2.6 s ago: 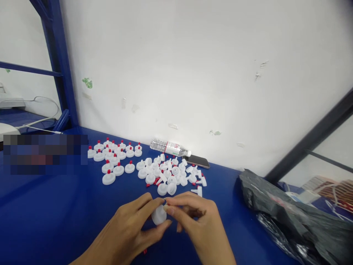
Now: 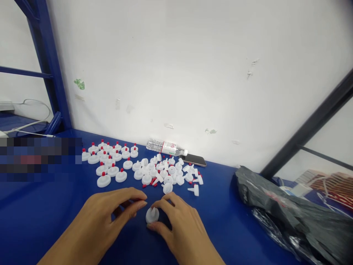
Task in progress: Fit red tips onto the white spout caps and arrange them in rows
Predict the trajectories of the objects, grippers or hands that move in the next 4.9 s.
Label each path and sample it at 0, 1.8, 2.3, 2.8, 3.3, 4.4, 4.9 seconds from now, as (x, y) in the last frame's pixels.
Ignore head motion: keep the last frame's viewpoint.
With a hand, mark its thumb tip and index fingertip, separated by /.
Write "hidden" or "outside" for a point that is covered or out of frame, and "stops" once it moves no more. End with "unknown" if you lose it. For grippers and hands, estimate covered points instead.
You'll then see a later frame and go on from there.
white spout cap: (152, 215) (131, 215) (78, 173) (87, 172) stops
white spout cap: (168, 188) (169, 188) (168, 190) (168, 196) (158, 210) (169, 197) (167, 197)
small red tip: hidden (131, 208) (76, 167) (84, 166) stops
right hand: (152, 226)/(151, 211) (171, 192)/(178, 204) (172, 191)/(179, 204) (170, 207)/(163, 193) (158, 211)/(162, 200) (168, 201)/(168, 193) (165, 205)/(164, 191)

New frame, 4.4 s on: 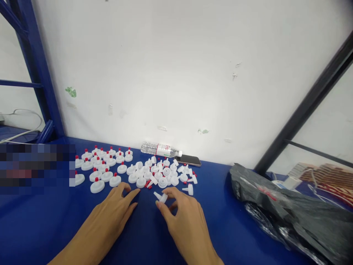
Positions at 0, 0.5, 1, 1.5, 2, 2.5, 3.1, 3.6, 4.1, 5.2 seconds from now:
white spout cap: (162, 198) (159, 198) (151, 203) (153, 210) (140, 208) (105, 196) (81, 188) stops
white spout cap: (189, 189) (189, 189) (189, 189) (189, 189) (189, 189) (189, 189) (189, 189) (189, 192) (178, 198) (168, 210)
small red tip: hidden (139, 196) (146, 196) (148, 199) (135, 196) (101, 186) (79, 180) stops
left hand: (131, 198)/(139, 191) (140, 198)/(143, 196) (147, 196)/(151, 199) (154, 205)/(152, 195) (137, 201)/(136, 192) unknown
right hand: (162, 203)/(161, 194) (158, 207)/(158, 192) (148, 213)/(146, 200) (145, 216)/(146, 205) (144, 212)/(144, 201) (155, 201)/(150, 202) (188, 190)/(187, 179) (190, 194)/(189, 191) (177, 200)/(176, 194) (164, 215)/(163, 206)

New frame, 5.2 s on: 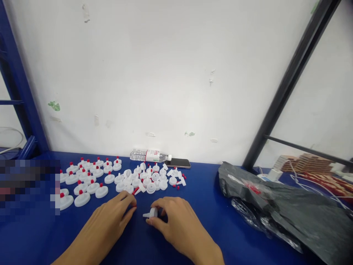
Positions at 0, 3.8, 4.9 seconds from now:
white spout cap: (152, 213) hidden (41, 202)
white spout cap: hidden (150, 206) (125, 225)
left hand: (130, 206)/(134, 209) (129, 217)/(132, 206) (131, 230)/(140, 215)
right hand: (150, 220)/(149, 211) (152, 209)/(154, 188) (176, 181)/(181, 193)

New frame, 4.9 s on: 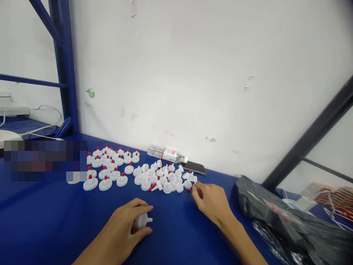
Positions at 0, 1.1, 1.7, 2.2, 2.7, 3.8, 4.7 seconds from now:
white spout cap: (142, 219) (149, 229) (147, 227) (113, 196) (116, 190) stops
white spout cap: hidden hidden hidden hidden hidden (131, 211) (137, 215)
small red tip: (194, 184) hidden hidden hidden (118, 184) stops
small red tip: hidden hidden hidden hidden hidden (144, 230) (135, 207)
left hand: (148, 226)/(156, 212) (153, 232)/(152, 239) (135, 240)/(137, 213) unknown
right hand: (194, 186)/(198, 199) (156, 222)/(160, 236) (149, 217)/(153, 226) (110, 189)/(120, 194) (155, 186)/(154, 178) (140, 235)/(143, 223) (138, 210)/(132, 209)

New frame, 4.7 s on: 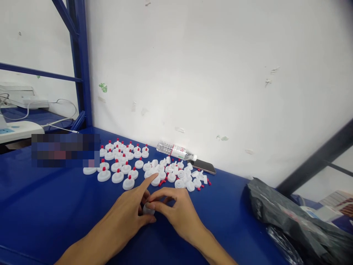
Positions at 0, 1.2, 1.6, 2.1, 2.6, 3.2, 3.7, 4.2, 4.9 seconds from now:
white spout cap: (148, 209) (149, 214) (85, 176) (86, 177) (87, 176) stops
white spout cap: (180, 185) hidden hidden (180, 184) (176, 183) (149, 185) (147, 204) (149, 203) (151, 203)
small red tip: (147, 202) (150, 207) (84, 168) (85, 169) stops
small red tip: hidden hidden hidden hidden hidden hidden (161, 185) (160, 187) (155, 197)
left hand: (149, 215)/(157, 178) (148, 209)/(149, 213) (85, 166)/(81, 172) (88, 164)/(85, 168) (114, 173)/(112, 169) (151, 188)/(149, 183) (143, 209)/(151, 203) (145, 207)/(151, 203) (149, 205)/(152, 207)
right hand: (150, 204)/(145, 203) (158, 207)/(156, 190) (172, 183)/(168, 182) (179, 182)/(180, 178) (176, 182)/(176, 181) (168, 189)/(159, 177) (168, 188)/(168, 185) (165, 187)/(164, 188) (153, 198)/(152, 195)

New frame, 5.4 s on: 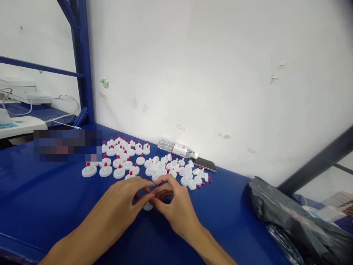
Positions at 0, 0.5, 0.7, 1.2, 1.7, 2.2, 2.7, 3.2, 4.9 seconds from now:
white spout cap: (148, 205) (113, 187) (99, 179) stops
white spout cap: (156, 177) (156, 177) (156, 177) (156, 179) (152, 200) (151, 196) (147, 195) (148, 195) (142, 197)
right hand: (149, 199)/(153, 186) (165, 180)/(164, 179) (168, 181)/(163, 176) (158, 176)/(156, 173) (156, 194)/(157, 190) (167, 191)/(166, 192) (164, 187)/(161, 179) (162, 185)/(159, 185) (170, 192)/(154, 186)

